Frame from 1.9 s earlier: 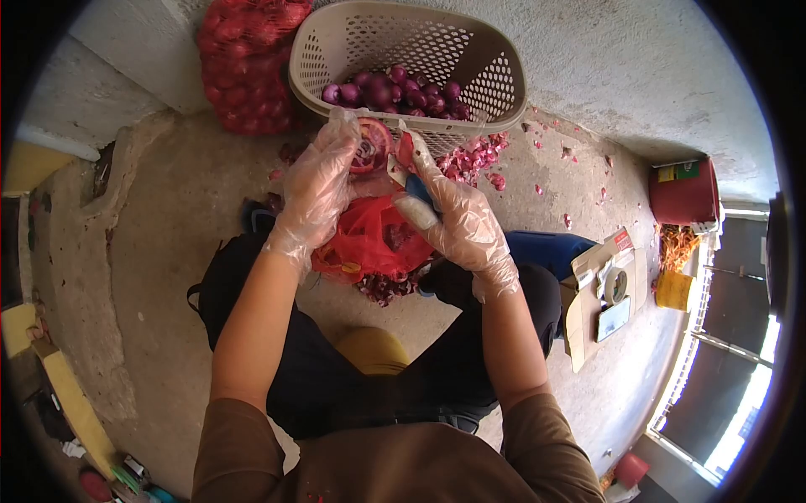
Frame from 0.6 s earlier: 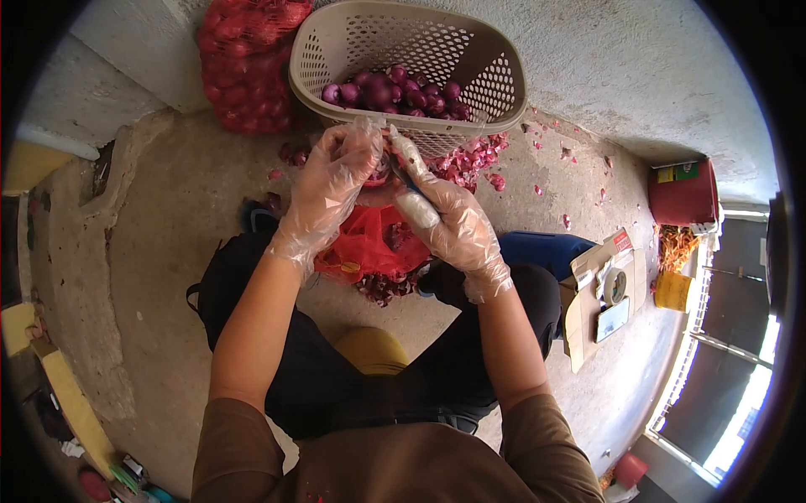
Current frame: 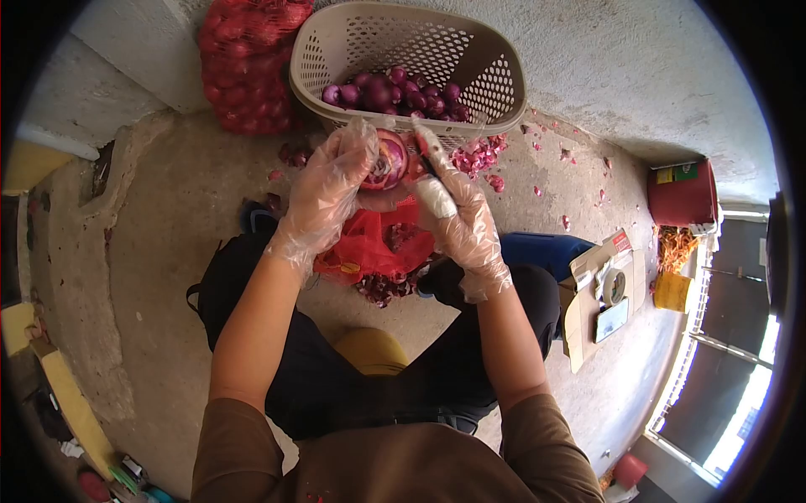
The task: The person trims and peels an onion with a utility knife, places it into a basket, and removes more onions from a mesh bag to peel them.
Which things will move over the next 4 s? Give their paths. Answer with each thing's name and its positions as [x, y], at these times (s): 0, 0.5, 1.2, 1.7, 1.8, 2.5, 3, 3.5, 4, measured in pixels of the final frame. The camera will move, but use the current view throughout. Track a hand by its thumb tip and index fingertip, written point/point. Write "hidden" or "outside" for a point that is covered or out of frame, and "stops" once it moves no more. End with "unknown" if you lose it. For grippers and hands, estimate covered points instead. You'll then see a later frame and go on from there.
large red onion: [382, 160] [368, 151] [367, 151] [374, 154] [375, 154] [371, 147] [374, 152] [364, 155] [359, 160]
blue utility knife: [426, 169] [430, 175] [412, 195] [408, 193] [407, 192] [405, 192] [407, 192] [408, 197] [411, 201]
left hand: [367, 150]/[384, 129] [351, 137]/[371, 117] [334, 129]/[373, 105] [369, 151]/[363, 109] [372, 161]/[365, 112] [345, 124]/[367, 104] [355, 132]/[376, 125] [337, 128]/[378, 129] [325, 121]/[384, 143]
right hand: [421, 185]/[418, 142] [420, 193]/[431, 138] [402, 212]/[411, 146] [402, 209]/[409, 154] [401, 207]/[410, 151] [398, 209]/[404, 157] [402, 213]/[406, 163] [403, 216]/[400, 162] [406, 218]/[398, 170]

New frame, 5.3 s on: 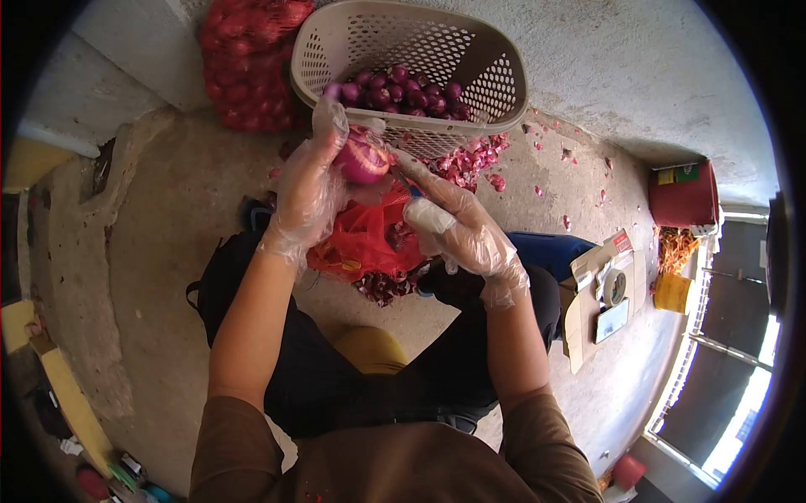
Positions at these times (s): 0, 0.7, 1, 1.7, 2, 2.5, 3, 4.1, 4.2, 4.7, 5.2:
large red onion: [363, 156] [368, 160] [368, 159] [365, 159] [363, 161] [358, 164] [363, 174] [365, 165] stops
blue utility knife: [414, 192] [407, 203] stops
left hand: [329, 121]/[363, 113] [333, 129]/[365, 122] [333, 125]/[367, 123] [326, 123]/[367, 120] [321, 117]/[370, 119] [317, 126]/[361, 126] [349, 145]/[370, 129] [330, 133]/[373, 128] [335, 133]/[373, 131] [341, 135]/[375, 130] [330, 130]/[375, 130]
right hand: [407, 212]/[402, 159] [402, 224]/[406, 148] [404, 224]/[408, 150] [406, 226]/[406, 156] [405, 224]/[406, 164] [400, 225]/[402, 172] [402, 229]/[406, 178] [401, 227]/[400, 172] [400, 225]/[401, 169] [399, 226]/[403, 161] [405, 227]/[403, 168]

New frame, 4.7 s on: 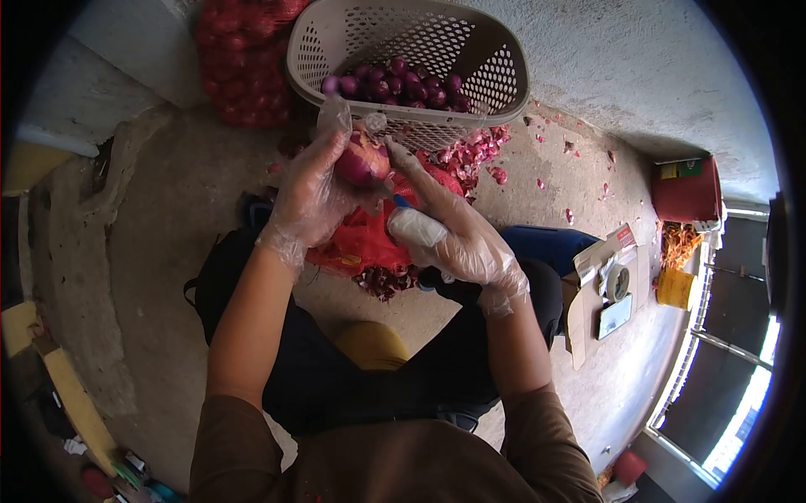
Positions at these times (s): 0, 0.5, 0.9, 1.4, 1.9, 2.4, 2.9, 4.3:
large red onion: [363, 160] [358, 158] [351, 156] [349, 152] [349, 149] [350, 151] [349, 150] [356, 152]
blue utility knife: [401, 201] [403, 201] [405, 201] [408, 200] [402, 197] [403, 197] [402, 191] [403, 177]
left hand: [334, 127]/[371, 122] [323, 122]/[370, 122] [310, 114]/[365, 119] [308, 103]/[362, 116] [309, 107]/[364, 111] [311, 108]/[364, 112] [309, 107]/[365, 114] [349, 136]/[364, 119]
right hand: [394, 220]/[400, 154] [401, 222]/[399, 160] [402, 222]/[397, 159] [398, 221]/[396, 152] [393, 222]/[387, 156] [394, 223]/[392, 152] [395, 210]/[389, 148] [404, 190]/[391, 151]

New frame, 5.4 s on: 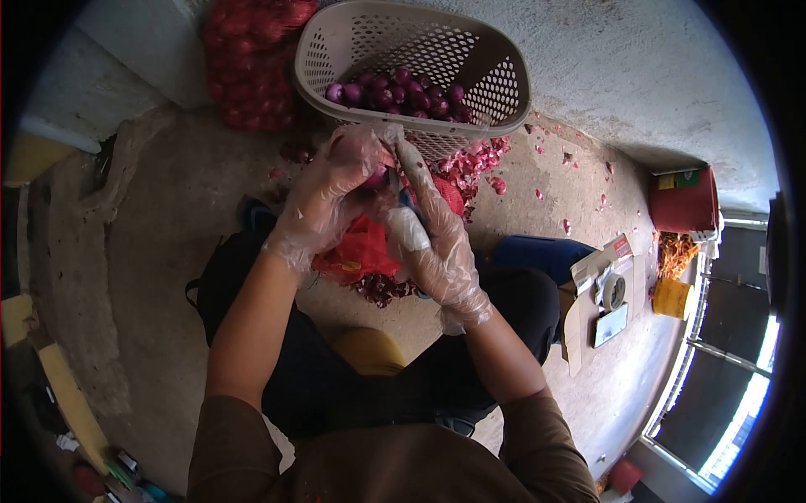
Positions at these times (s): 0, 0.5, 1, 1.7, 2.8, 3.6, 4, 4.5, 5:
large red onion: [366, 166] [376, 179] [378, 184] [376, 183] [377, 166] [380, 169] [394, 171] [387, 178] [373, 200]
left hand: [359, 158]/[378, 132] [366, 166]/[391, 136] [369, 177]/[396, 145] [345, 180]/[377, 137] [377, 175]/[377, 129] [388, 192]/[375, 129] [376, 160]/[397, 123] [359, 147]/[405, 137] [358, 144]/[415, 154]
right hand: [396, 215]/[405, 148] [395, 216]/[404, 157] [403, 215]/[399, 166] [486, 167]/[489, 126] [408, 210]/[426, 145] [419, 194]/[421, 148] [446, 177]/[441, 139] [456, 173]/[449, 135] [469, 171]/[465, 131]

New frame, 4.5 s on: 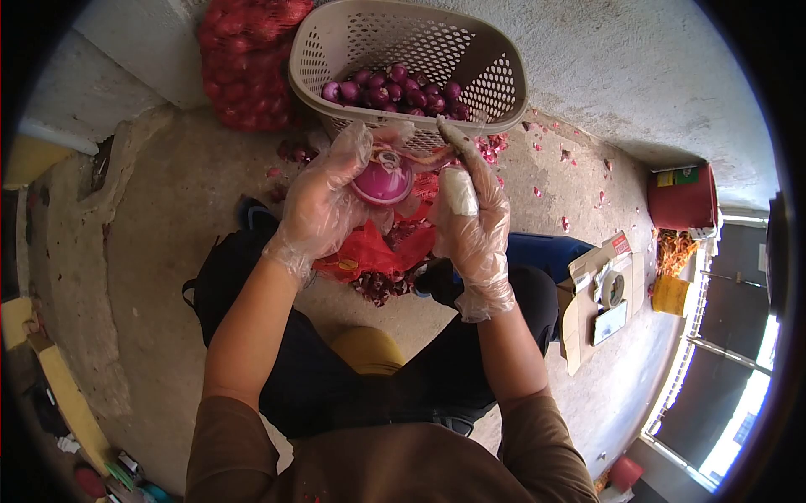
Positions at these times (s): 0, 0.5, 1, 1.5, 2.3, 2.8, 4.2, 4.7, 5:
large red onion: [382, 176] [367, 198] [359, 187] [369, 177] [379, 172] [374, 183] [367, 190] [373, 201] [370, 210]
blue utility knife: hidden hidden hidden hidden [406, 210] [400, 218] [403, 230] stops
left hand: [353, 144]/[399, 135] [352, 141]/[410, 151] [336, 154]/[384, 145] [356, 152]/[381, 128] [358, 148]/[390, 130] [346, 149]/[384, 145] [338, 149]/[378, 153] [382, 196]/[386, 163] [359, 185]/[390, 180]
right hand: [451, 170]/[444, 132] [464, 168]/[460, 128] [447, 178]/[449, 138] [421, 207]/[437, 136] [407, 226]/[420, 145] [401, 231]/[412, 161] [405, 246]/[407, 163] [396, 243]/[402, 166] [400, 246]/[401, 172]

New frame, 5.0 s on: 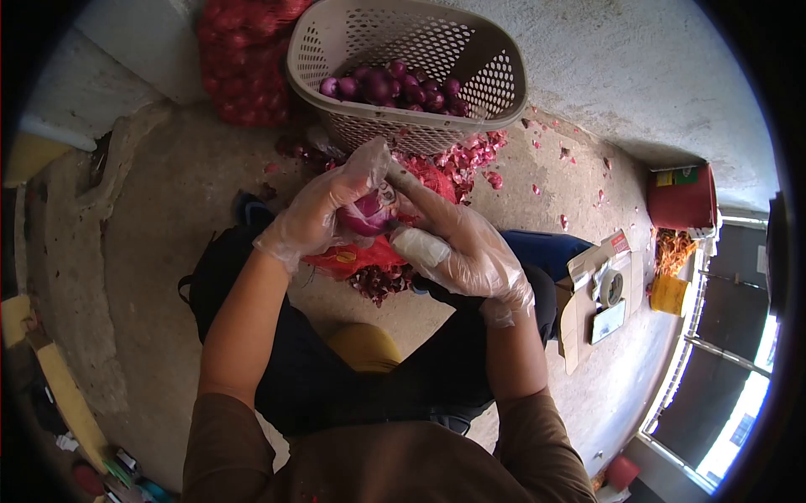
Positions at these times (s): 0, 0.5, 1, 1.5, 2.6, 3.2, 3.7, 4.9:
large red onion: [366, 205] [368, 197] [368, 187] [364, 176] [366, 192] [362, 200] [366, 201] [373, 170]
blue utility knife: [395, 225] [398, 220] [393, 204] [401, 212] [414, 219] [389, 226] [415, 200] [402, 202]
left hand: [355, 180]/[387, 175] [343, 145]/[388, 163] [363, 152]/[385, 155] [326, 129]/[380, 149] [356, 136]/[391, 150] [360, 140]/[384, 145] [361, 148]/[395, 165] [376, 167]/[383, 135]
right hand: [396, 242]/[398, 167] [401, 234]/[400, 166] [396, 217]/[408, 164] [390, 226]/[410, 147] [397, 235]/[420, 138] [385, 245]/[365, 181] [402, 216]/[393, 157] [391, 217]/[411, 146]

